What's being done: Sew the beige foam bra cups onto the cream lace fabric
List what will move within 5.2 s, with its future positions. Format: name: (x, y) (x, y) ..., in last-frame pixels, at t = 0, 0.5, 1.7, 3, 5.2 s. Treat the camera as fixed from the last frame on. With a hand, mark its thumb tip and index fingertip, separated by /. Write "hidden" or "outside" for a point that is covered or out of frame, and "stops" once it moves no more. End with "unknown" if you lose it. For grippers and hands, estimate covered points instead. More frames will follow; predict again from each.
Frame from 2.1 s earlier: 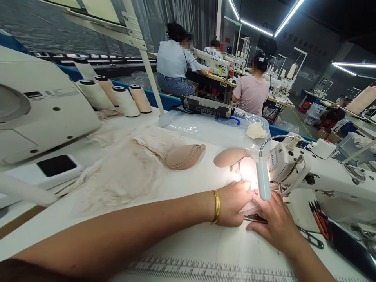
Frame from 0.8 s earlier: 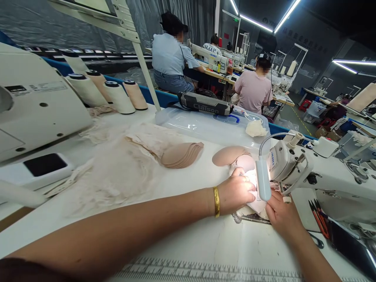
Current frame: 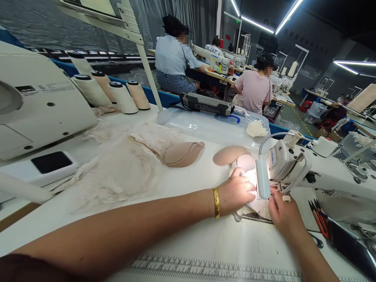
black thread snips: (316, 240) (316, 240) (316, 240) (316, 240) (264, 230)
lace-covered foam bra cup: (258, 201) (258, 200) (250, 180) (243, 182) hidden
right hand: (273, 197)/(266, 192) (272, 199)/(267, 193) (265, 203)/(258, 201) (266, 202)/(260, 201) (273, 243)/(269, 227)

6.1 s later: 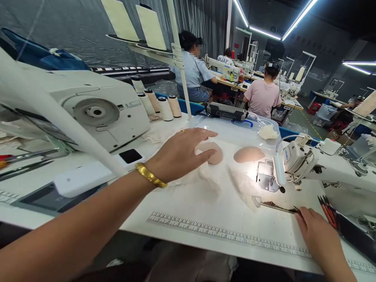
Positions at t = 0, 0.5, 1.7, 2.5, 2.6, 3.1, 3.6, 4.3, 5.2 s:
black thread snips: (295, 211) (307, 200) (304, 203) (267, 206) (272, 204) (321, 212) stops
cream lace piece: (204, 177) (201, 167) stops
cream lace piece: (246, 189) (259, 193) (250, 225) (255, 229) (253, 229) (256, 233) (243, 210) (244, 214) (256, 184)
beige foam bra cup: (212, 153) (212, 153) (212, 153) (212, 153) (212, 153) (212, 153) (209, 152) (256, 185) (258, 191)
left hand: (215, 152)/(219, 139) (253, 189)/(248, 188) (258, 216)/(253, 209) (268, 219)/(260, 220) (268, 218)/(260, 219) (268, 207)/(259, 210) (226, 157)/(225, 156) (264, 204)/(261, 183) (251, 189)/(249, 196)
right hand: (297, 213)/(298, 212) (263, 204)/(265, 195) (311, 204)/(300, 197) (271, 210)/(270, 214) (280, 207)/(278, 209) (270, 235)/(267, 234) (263, 193)/(263, 202) (262, 199)/(261, 204) (276, 197)/(268, 199)

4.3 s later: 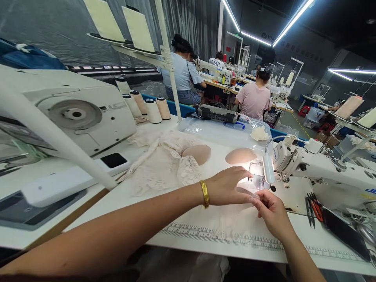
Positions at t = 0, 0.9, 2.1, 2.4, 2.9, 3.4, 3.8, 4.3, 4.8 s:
black thread snips: (310, 211) (310, 211) (310, 211) (310, 211) (310, 211) (310, 211) (299, 212) (266, 199) (285, 199)
cream lace piece: (235, 213) (247, 185) (241, 181) (244, 177) (247, 176) (241, 173) (236, 170) (237, 181) (236, 184)
beige foam bra cup: (247, 185) (251, 189) (247, 188) (251, 184) (253, 180) (246, 177) (241, 175) (240, 185) (239, 188)
left hand: (254, 203)/(253, 183) (243, 190)/(241, 197) (252, 197)/(252, 200) (256, 192)/(254, 193) (259, 186)/(258, 189) unknown
right hand: (253, 198)/(253, 203) (267, 196)/(260, 198) (263, 204)/(254, 199) (265, 196)/(258, 193) (267, 192)/(262, 192) (288, 200)/(284, 195) (305, 218)/(298, 215) (268, 201)/(266, 205) (279, 199)/(281, 202)

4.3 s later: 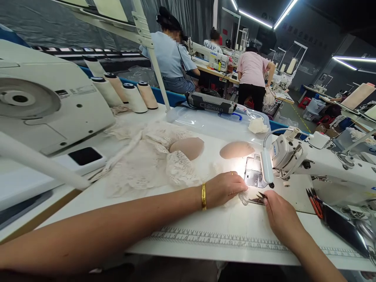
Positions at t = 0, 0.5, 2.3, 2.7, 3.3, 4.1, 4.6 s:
black thread snips: (263, 197) (284, 197) (302, 200) stops
cream lace piece: (232, 179) (231, 182) (250, 210) (244, 222) (253, 217) (253, 211) (253, 201)
beige foam bra cup: (234, 185) (233, 188) (248, 210) (247, 198) (251, 193) (252, 190) (252, 186)
left hand: (241, 188)/(246, 194) (241, 195)/(250, 199) (242, 226)/(247, 218) (237, 208)/(239, 211) (243, 204)/(246, 209) (245, 197)/(244, 201) (242, 186)/(241, 194)
right hand: (266, 200)/(264, 203) (277, 197)/(279, 199) (259, 221)/(266, 194) (266, 190)/(256, 192) (270, 191)/(260, 190) (272, 190)/(262, 191) (266, 200)/(257, 205)

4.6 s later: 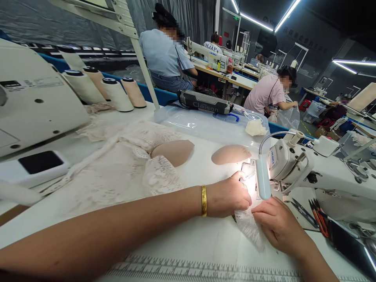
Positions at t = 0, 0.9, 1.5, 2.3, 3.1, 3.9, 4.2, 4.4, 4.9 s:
cream lace piece: (248, 218) (255, 198) (248, 200) (254, 199) (254, 195) (240, 180) (240, 179) (240, 177) (241, 168)
beige foam bra cup: (248, 199) (251, 191) (248, 196) (253, 194) (252, 190) (248, 182) (248, 179) (249, 175) (251, 172)
left hand: (236, 199)/(233, 209) (250, 195)/(252, 202) (232, 217)/(249, 215) (242, 194)/(248, 200) (249, 193)/(254, 196) (245, 207)/(243, 213) unknown
right hand: (263, 217)/(253, 224) (274, 197)/(266, 192) (260, 210)/(252, 201) (271, 202)/(258, 188) (275, 197)/(267, 191) (268, 210)/(262, 217) (267, 207)/(258, 209) (266, 203)/(258, 203) (266, 204)/(260, 201)

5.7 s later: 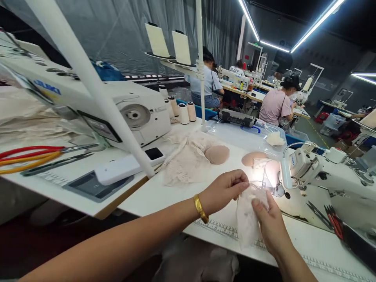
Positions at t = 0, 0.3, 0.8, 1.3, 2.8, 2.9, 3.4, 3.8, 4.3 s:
cream lace piece: (250, 213) (249, 208) (253, 211) (254, 212) (260, 195) (256, 194) (267, 198) stops
beige foam bra cup: (254, 158) (254, 158) (254, 158) hidden (256, 194) (254, 195) (262, 199) (264, 201) (265, 198)
right hand: (254, 201)/(251, 191) (262, 193)/(258, 199) (270, 191)/(265, 199) (271, 188)/(264, 195) unknown

